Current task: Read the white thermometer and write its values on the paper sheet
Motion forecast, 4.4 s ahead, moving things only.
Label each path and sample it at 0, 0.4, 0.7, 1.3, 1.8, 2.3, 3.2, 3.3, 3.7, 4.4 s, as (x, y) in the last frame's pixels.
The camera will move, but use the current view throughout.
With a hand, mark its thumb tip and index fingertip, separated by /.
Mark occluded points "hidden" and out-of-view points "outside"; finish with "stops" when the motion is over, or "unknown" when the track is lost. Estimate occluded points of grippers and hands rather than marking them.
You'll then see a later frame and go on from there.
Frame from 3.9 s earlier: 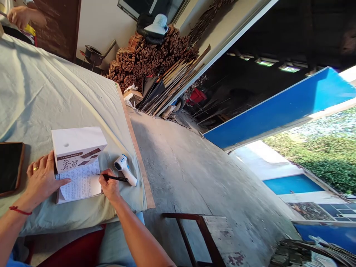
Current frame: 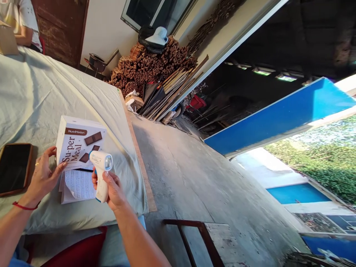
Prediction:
white infrared thermometer: (102, 173) (126, 165) (126, 168) (127, 171) stops
black pen: (85, 170) (85, 170) (85, 170) (98, 169) (114, 179) (113, 179) (113, 179) (113, 179) (114, 179) (115, 178)
white Super Meal box: (81, 143) (71, 140) (76, 144) stops
left hand: (65, 162)/(56, 148) (60, 159)/(51, 147) (63, 162)/(54, 150) (71, 177)/(55, 153) stops
right hand: (103, 172)/(94, 172) (121, 166)/(119, 167) (122, 172)/(126, 165) (106, 175)/(104, 177) (99, 178)/(99, 178) (99, 178)/(98, 180) (99, 178)/(98, 180) stops

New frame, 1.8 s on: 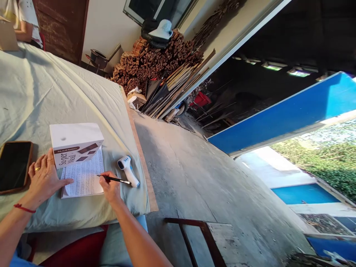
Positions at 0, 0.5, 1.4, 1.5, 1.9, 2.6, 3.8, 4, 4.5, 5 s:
white infrared thermometer: (128, 171) (128, 171) (128, 171) (128, 171) (128, 171) (128, 171) (128, 171) (129, 168) (102, 166) (89, 167)
black pen: (114, 179) (113, 178) (113, 179) (113, 179) (115, 178) (116, 178) (89, 167) stops
white Super Meal box: (76, 144) (76, 144) (76, 144) (76, 144) (76, 144) (76, 144) (75, 141) (71, 141) stops
left hand: (72, 176)/(55, 153) (71, 176)/(55, 152) (71, 176)/(55, 152) (71, 175)/(55, 152) (72, 175)/(55, 152) (71, 175)/(54, 151) (65, 160)/(47, 143) (64, 157)/(46, 145) (62, 154)/(55, 146) (63, 155)/(57, 147)
right hand: (99, 177)/(99, 177) (99, 177)/(99, 178) (100, 177)/(99, 178) (100, 177)/(99, 178) (101, 177)/(100, 178) (102, 176)/(101, 179) (103, 168)/(101, 162) (113, 168)/(115, 159) (101, 169)/(100, 176) (87, 169)/(86, 175)

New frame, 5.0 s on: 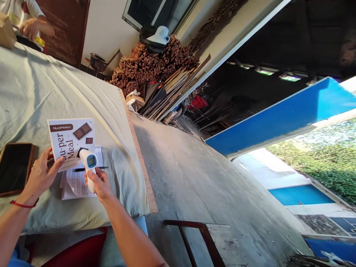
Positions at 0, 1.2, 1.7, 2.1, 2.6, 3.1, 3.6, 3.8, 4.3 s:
white infrared thermometer: (90, 168) (122, 165) (124, 167) stops
black pen: (85, 169) (85, 169) (90, 172) (129, 178) (122, 178) (119, 179) stops
white Super Meal box: (72, 143) hidden hidden (80, 149) stops
right hand: (88, 171)/(86, 176) (120, 170)/(123, 163) (102, 173)/(99, 172) (113, 175)/(111, 175) (105, 177)/(104, 178) stops

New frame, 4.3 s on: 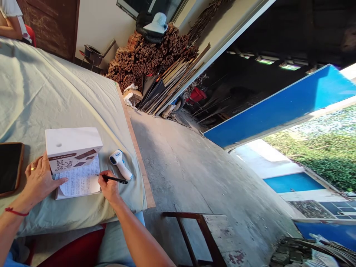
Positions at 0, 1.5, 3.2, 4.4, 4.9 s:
white infrared thermometer: (120, 164) (120, 164) (104, 163) (85, 173) (117, 163)
black pen: (113, 178) (115, 179) (78, 176) stops
right hand: (100, 176)/(99, 176) (103, 175)/(102, 176) (103, 168)/(101, 172) (89, 176)/(83, 181) (114, 168)/(118, 162)

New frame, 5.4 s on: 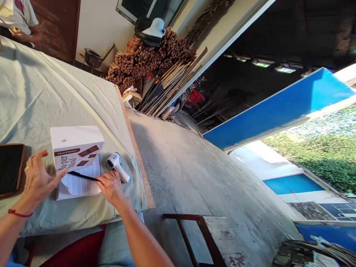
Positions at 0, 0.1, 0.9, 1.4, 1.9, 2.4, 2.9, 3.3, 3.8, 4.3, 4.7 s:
black pen: (84, 177) (86, 178) (109, 181) stops
left hand: (63, 167)/(44, 152) (62, 170)/(44, 156) (89, 193)/(92, 192) stops

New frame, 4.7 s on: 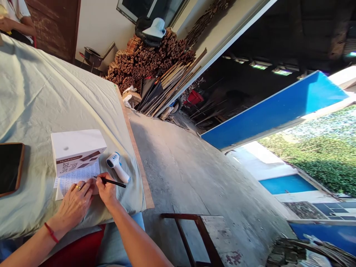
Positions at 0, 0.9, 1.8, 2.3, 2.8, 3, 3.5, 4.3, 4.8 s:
white infrared thermometer: (117, 167) (117, 167) (117, 167) (113, 164) (96, 179) (95, 182) (91, 184) (113, 169) (119, 173)
black pen: (111, 182) (111, 182) (86, 182) (84, 194) (84, 194) (84, 194) (84, 194) (84, 194) (91, 194)
white Super Meal box: (78, 150) (78, 150) (70, 151) (66, 152) (65, 152) (69, 152) (69, 151) (71, 154) (79, 155)
right hand: (100, 178)/(97, 179) (100, 178)/(98, 179) (96, 178)/(92, 176) (107, 171)/(111, 161) (94, 175)/(89, 178) (88, 180)/(86, 180) (86, 183)/(88, 170) (111, 172)/(113, 165) (101, 182)/(96, 181)

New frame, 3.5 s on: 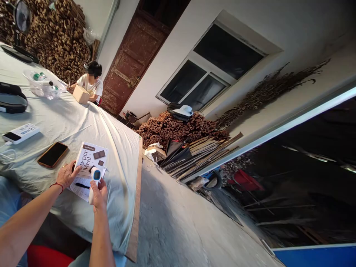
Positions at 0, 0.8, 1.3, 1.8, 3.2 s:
white infrared thermometer: (95, 182) (114, 190) (116, 195) stops
black pen: (85, 186) (85, 186) (91, 189) (115, 196) (109, 194)
white Super Meal box: (92, 160) (92, 161) (96, 165) stops
left hand: (79, 167)/(79, 164) (85, 171)/(81, 164) (84, 175)/(81, 160) (95, 202)/(97, 197) (95, 206)/(98, 199)
right hand: (92, 181)/(97, 177) (112, 193)/(116, 189) (100, 196)/(97, 194) (106, 190)/(104, 191) (101, 190)/(99, 191)

